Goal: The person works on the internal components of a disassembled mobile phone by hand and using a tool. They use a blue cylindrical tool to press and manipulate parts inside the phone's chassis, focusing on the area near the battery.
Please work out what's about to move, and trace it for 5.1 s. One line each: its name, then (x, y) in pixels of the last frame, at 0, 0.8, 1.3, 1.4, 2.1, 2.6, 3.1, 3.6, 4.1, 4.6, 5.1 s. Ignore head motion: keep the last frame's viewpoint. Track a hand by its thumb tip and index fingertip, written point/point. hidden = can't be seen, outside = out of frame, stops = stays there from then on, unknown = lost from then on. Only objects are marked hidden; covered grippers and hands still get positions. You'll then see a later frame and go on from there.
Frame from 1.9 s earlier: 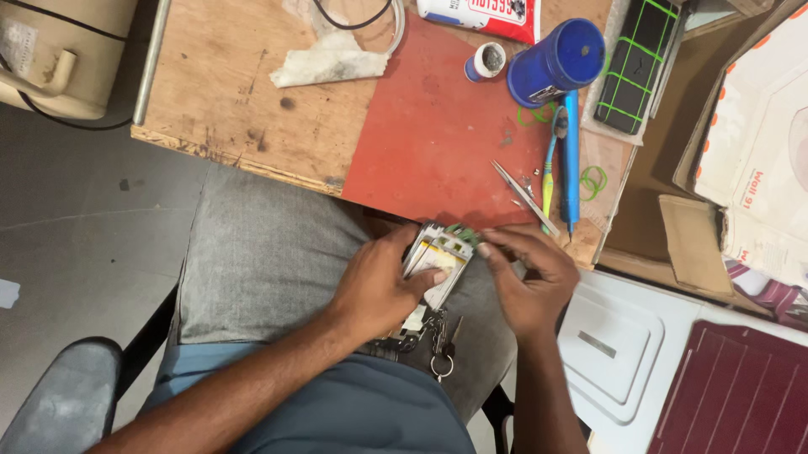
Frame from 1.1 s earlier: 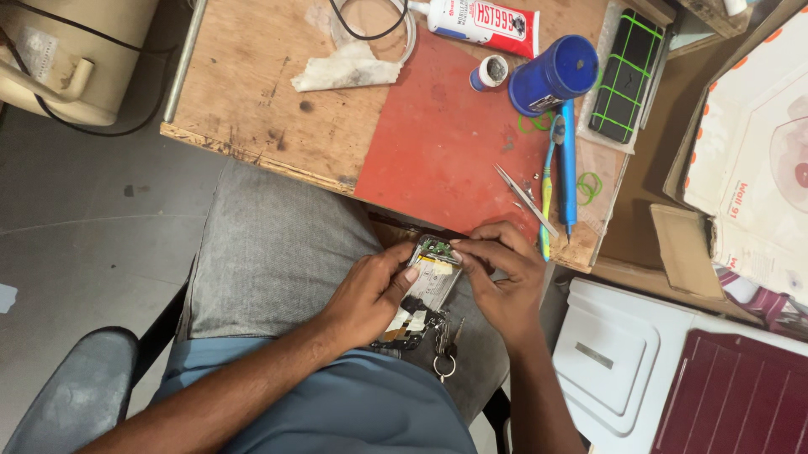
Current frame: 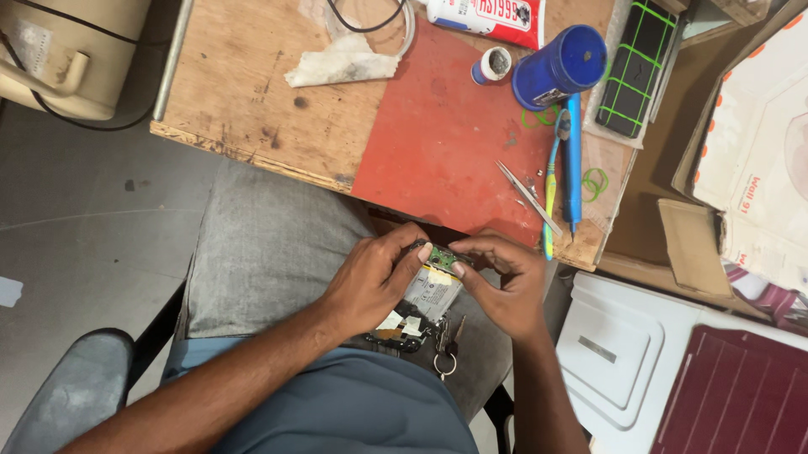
opened mobile phone chassis: (422, 299) (426, 295) (429, 298) (429, 298) (426, 295) (426, 291) (425, 285) (422, 283) stops
small green circuit board: (442, 259) (453, 260) (460, 266) (460, 266) (457, 260) (455, 254) (453, 248) (451, 245) stops
left hand: (427, 246)/(426, 253) (421, 260)/(416, 276) (424, 268)/(425, 277) (422, 267)/(420, 279) (417, 270)/(418, 278) (416, 272)/(415, 270) (385, 307)/(409, 246) (385, 306)/(413, 251) (376, 303)/(414, 248) (381, 307)/(414, 252) (372, 309)/(413, 250)
right hand: (456, 266)/(455, 246) (441, 268)/(443, 248) (439, 269)/(440, 259) (439, 266)/(441, 257) (439, 263)/(439, 252) (441, 262)/(434, 239) (446, 258)/(444, 229) stops

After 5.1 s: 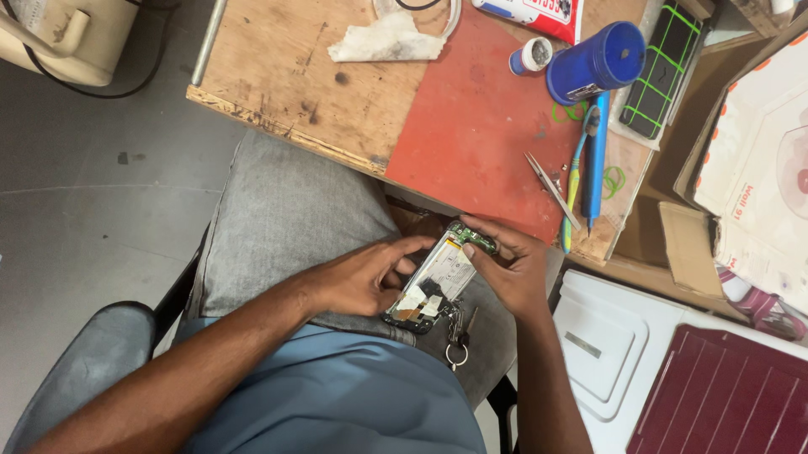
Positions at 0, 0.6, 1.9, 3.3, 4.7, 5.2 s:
small green circuit board: (473, 236) (475, 238) (474, 239) (461, 242) stops
left hand: (395, 298)/(438, 241) (399, 301)/(436, 242) (412, 277)/(434, 248) (438, 243)/(436, 237) stops
right hand: (467, 248)/(467, 219) (468, 249)/(467, 219) (466, 252)/(468, 222) (459, 249)/(465, 239) stops

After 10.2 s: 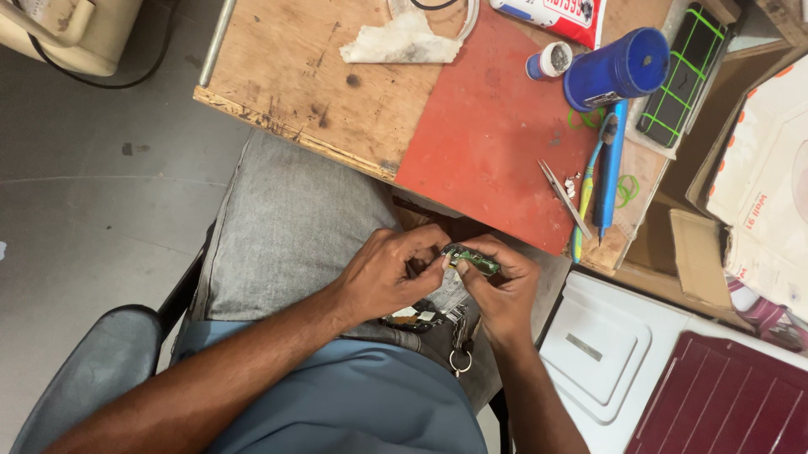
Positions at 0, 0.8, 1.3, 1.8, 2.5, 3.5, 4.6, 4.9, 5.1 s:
opened mobile phone chassis: (441, 291) (441, 291) (440, 291) (439, 291) (441, 291) (438, 275) (440, 259) (466, 151) (466, 148)
small green circuit board: (475, 259) (475, 259) (474, 257) (475, 259) (479, 260) (467, 236) (491, 256) (510, 187) (512, 183)
small black speaker cover: hidden hidden hidden hidden hidden hidden (575, 266) (567, 236) (560, 227)
left hand: (444, 264)/(442, 256) (447, 262)/(445, 257) (447, 260)/(447, 250) (445, 262)/(444, 253) (447, 282)/(434, 262) (439, 255)/(434, 241) (450, 247)/(468, 226) (499, 160)/(524, 154) (503, 161)/(521, 144)
right hand: (461, 262)/(455, 250) (460, 261)/(456, 248) (460, 259)/(458, 247) (461, 263)/(457, 250) (462, 261)/(462, 253) (476, 303)/(487, 294) (582, 273)/(620, 221) (577, 236)/(587, 210) (580, 215)/(578, 202)

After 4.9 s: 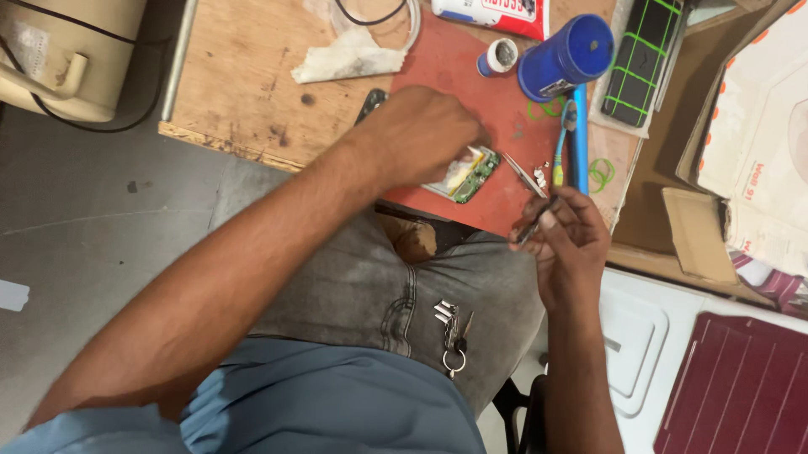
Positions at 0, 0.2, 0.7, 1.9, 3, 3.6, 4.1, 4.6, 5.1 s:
small black speaker cover: (537, 218) (532, 211) (511, 188) (530, 193) (524, 190) (551, 185) (545, 189) (518, 172) (478, 178)
left hand: (459, 152)/(482, 144) (461, 152)/(477, 135) (440, 206)/(462, 180) (505, 201)/(505, 187) (493, 188)/(494, 172) (485, 197)/(492, 190) (451, 204)/(450, 172) (438, 231)/(457, 189) (435, 224)/(446, 177)
right hand: (546, 216)/(553, 190) (549, 197)/(547, 185) (526, 176)/(529, 160) (529, 186)/(540, 172) (540, 202)/(542, 213) (564, 190)/(568, 205) (554, 186)/(588, 160) (531, 163)/(542, 147) (488, 167)/(494, 151)

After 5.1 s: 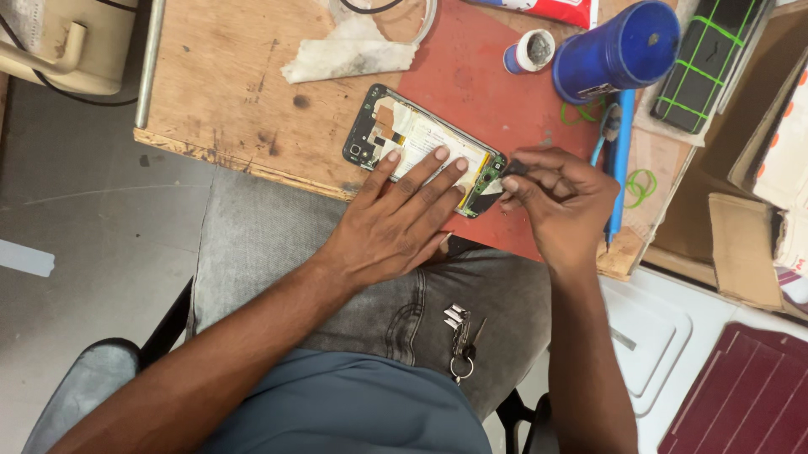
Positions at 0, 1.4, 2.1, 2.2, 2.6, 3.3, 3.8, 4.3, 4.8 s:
small black speaker cover: (496, 187) (484, 182) (483, 183) (483, 183) (485, 184) (482, 183) (479, 186) stops
left hand: (442, 237)/(457, 187) (446, 238)/(470, 203) (443, 239)/(466, 204) (442, 239)/(467, 205) (445, 238)/(471, 203) (444, 237)/(472, 189) (443, 237)/(468, 209) stops
right hand: (509, 175)/(518, 155) (485, 174)/(500, 152) (493, 167)/(503, 155) (499, 169)/(498, 155) (495, 199)/(490, 185) (489, 205)/(479, 188) (500, 196)/(482, 177) (500, 194)/(481, 183) (501, 196)/(477, 183)

